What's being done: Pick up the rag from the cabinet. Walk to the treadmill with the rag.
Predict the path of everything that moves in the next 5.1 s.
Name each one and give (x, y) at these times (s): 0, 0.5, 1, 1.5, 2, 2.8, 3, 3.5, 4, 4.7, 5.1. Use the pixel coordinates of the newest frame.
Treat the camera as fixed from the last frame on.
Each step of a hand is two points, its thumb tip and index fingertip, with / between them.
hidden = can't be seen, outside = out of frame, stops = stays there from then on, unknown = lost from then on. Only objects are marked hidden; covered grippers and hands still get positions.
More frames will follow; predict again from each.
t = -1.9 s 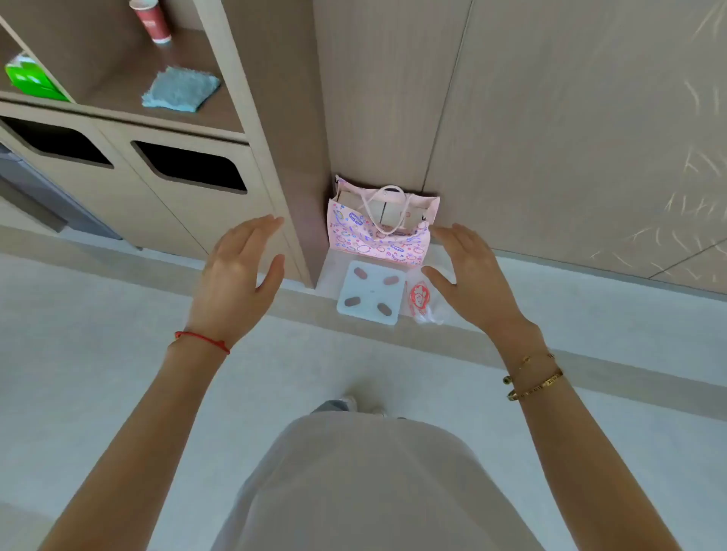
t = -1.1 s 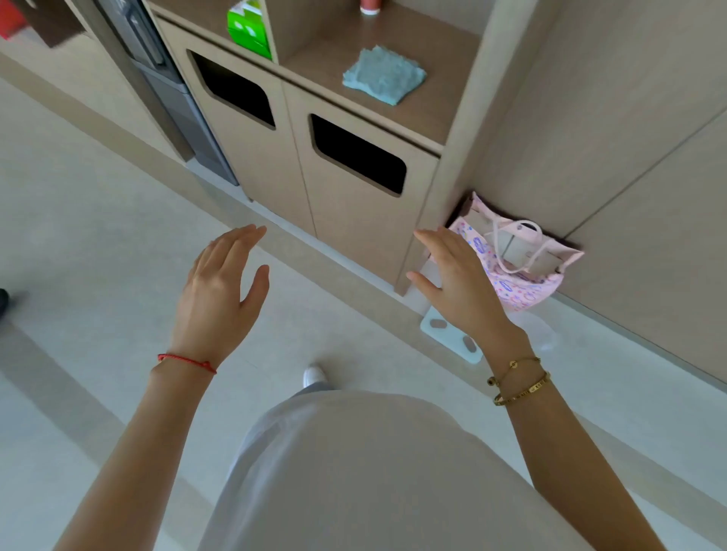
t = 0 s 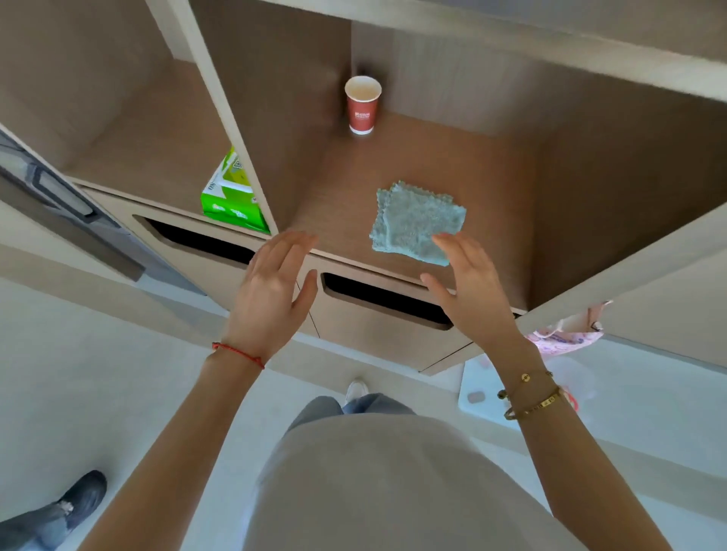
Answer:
light blue rag: (417, 223) (417, 223) (406, 224) (457, 300) outside outside outside hidden hidden hidden hidden
left hand: (307, 270)/(309, 240) (327, 235)/(338, 219) (332, 237)/(345, 222) (370, 256)/(388, 248) (444, 404)/(466, 402) outside outside unknown
right hand: (427, 272)/(435, 239) (413, 230)/(437, 198) (403, 248)/(418, 232) (446, 313)/(469, 310) outside outside outside unknown

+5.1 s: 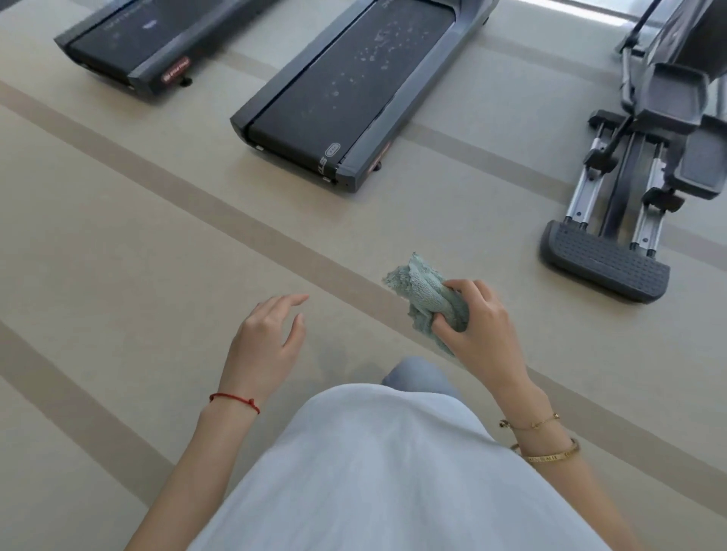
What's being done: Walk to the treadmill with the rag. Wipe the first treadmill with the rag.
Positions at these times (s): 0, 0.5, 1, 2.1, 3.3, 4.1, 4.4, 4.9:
light blue rag: (427, 296) (462, 119) (441, 27) outside (316, 125) (307, 124) (304, 129) (295, 130)
left hand: (297, 317)/(304, 302) (367, 139)/(369, 130) (374, 50)/(374, 44) outside (323, 145)/(312, 148) (323, 146)/(311, 147) (323, 147)/(310, 147) (312, 142)/(300, 143)
right hand: (440, 316)/(444, 290) (472, 131)/(473, 112) (452, 34)/(449, 19) outside (321, 124)/(313, 123) (310, 126)/(301, 126) (308, 132)/(299, 132) (300, 134)/(290, 133)

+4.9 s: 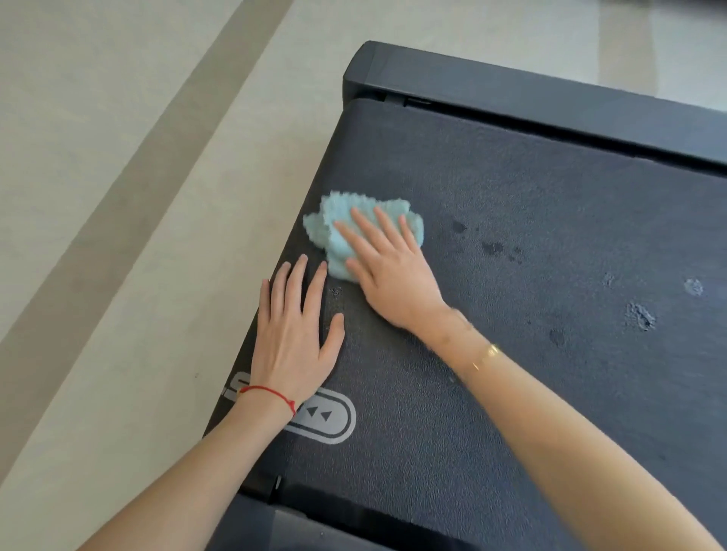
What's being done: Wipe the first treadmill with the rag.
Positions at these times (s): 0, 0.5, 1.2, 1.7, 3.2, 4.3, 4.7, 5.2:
light blue rag: (362, 232) (365, 152) (388, 206) (417, 218) (335, 238) (347, 357) (420, 300) (492, 289)
left hand: (333, 313)/(317, 269) (334, 314)/(318, 267) (334, 313)/(318, 267) (334, 312)/(317, 267) (305, 404)/(249, 331) (274, 383)/(262, 336) (279, 380)/(274, 336) (329, 351)/(324, 307)
right hand: (353, 255)/(346, 219) (345, 166)/(345, 141) (379, 228)/(373, 196) (405, 241)/(402, 209) (314, 257)/(313, 222) (342, 384)/(326, 339) (405, 324)/(404, 283) (473, 308)/(478, 269)

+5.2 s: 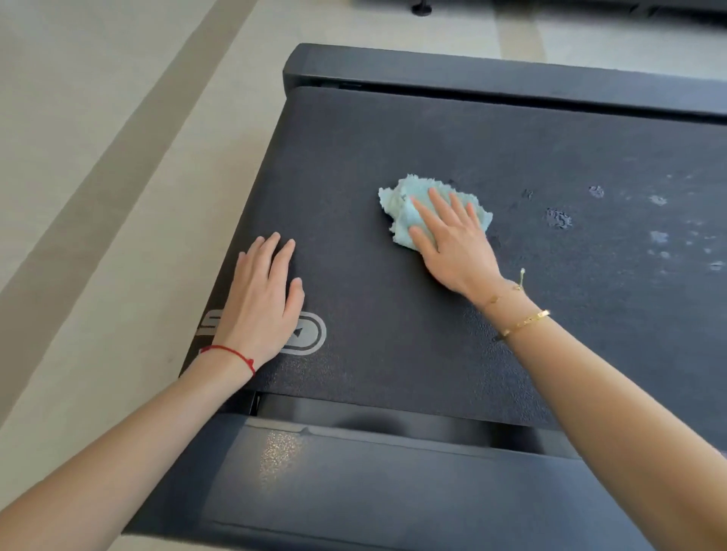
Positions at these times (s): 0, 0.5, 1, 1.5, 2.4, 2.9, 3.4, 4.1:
light blue rag: (432, 209) (466, 175) (462, 123) (472, 111) (438, 246) (420, 332) (412, 351) (487, 275)
left hand: (294, 280)/(285, 247) (340, 216)/(335, 184) (349, 203)/(343, 177) (351, 206)/(343, 180) (346, 210)/(342, 180) (339, 250)/(331, 216) stops
right hand: (418, 227)/(418, 196) (445, 185)/(451, 162) (444, 127)/(451, 112) (457, 113)/(463, 101) (438, 271)/(425, 235) (421, 365)/(402, 319) (410, 383)/(391, 336) (482, 293)/(476, 258)

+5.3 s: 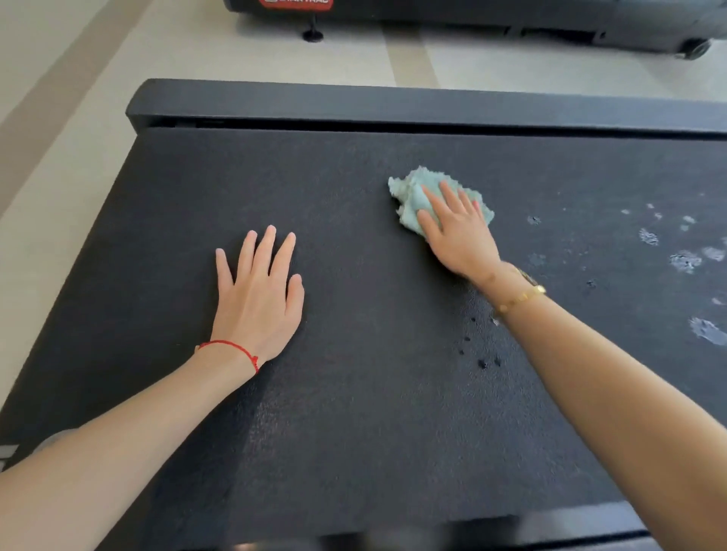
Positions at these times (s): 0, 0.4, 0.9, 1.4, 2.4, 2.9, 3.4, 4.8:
light blue rag: (436, 201) (383, 218) (334, 179) (383, 226) (419, 302) (455, 270) (474, 270) (466, 198)
left hand: (292, 273)/(286, 237) (297, 276)/(287, 239) (296, 276)/(287, 240) (298, 275)/(288, 238) (300, 314)/(283, 273) (301, 314)/(284, 270) (300, 314)/(283, 271) (393, 263)/(378, 229)
right hand: (422, 212)/(426, 186) (381, 234)/(371, 204) (325, 193)/(319, 169) (376, 244)/(368, 215) (409, 331)/(400, 291) (436, 287)/(438, 254) (459, 285)/(460, 251) (454, 213)/(451, 186)

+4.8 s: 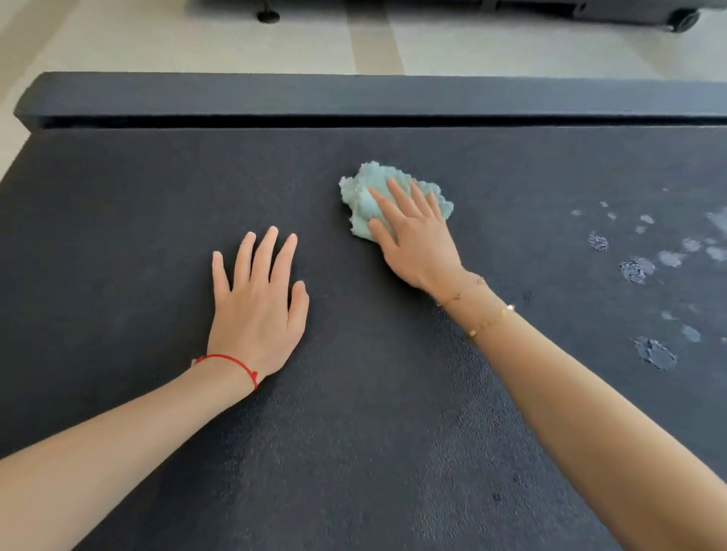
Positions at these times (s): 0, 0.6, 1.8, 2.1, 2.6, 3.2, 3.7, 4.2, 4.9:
light blue rag: (392, 201) (331, 174) (398, 310) (444, 246) (468, 295) (471, 288) (475, 300) (485, 320) (512, 232)
left hand: (296, 282)/(287, 241) (298, 281)/(287, 241) (297, 280)/(287, 239) (295, 310)/(279, 264) (296, 322)/(279, 274) (296, 322)/(280, 274) (297, 327)/(285, 282) (335, 315)/(329, 268) (386, 265)/(376, 225)
right hand: (377, 219)/(377, 188) (321, 189)/(314, 160) (401, 336)/(376, 294) (429, 263)/(426, 229) (454, 314)/(449, 272) (450, 308)/(450, 268) (461, 321)/(460, 281) (469, 341)/(468, 297) (495, 248)/(497, 216)

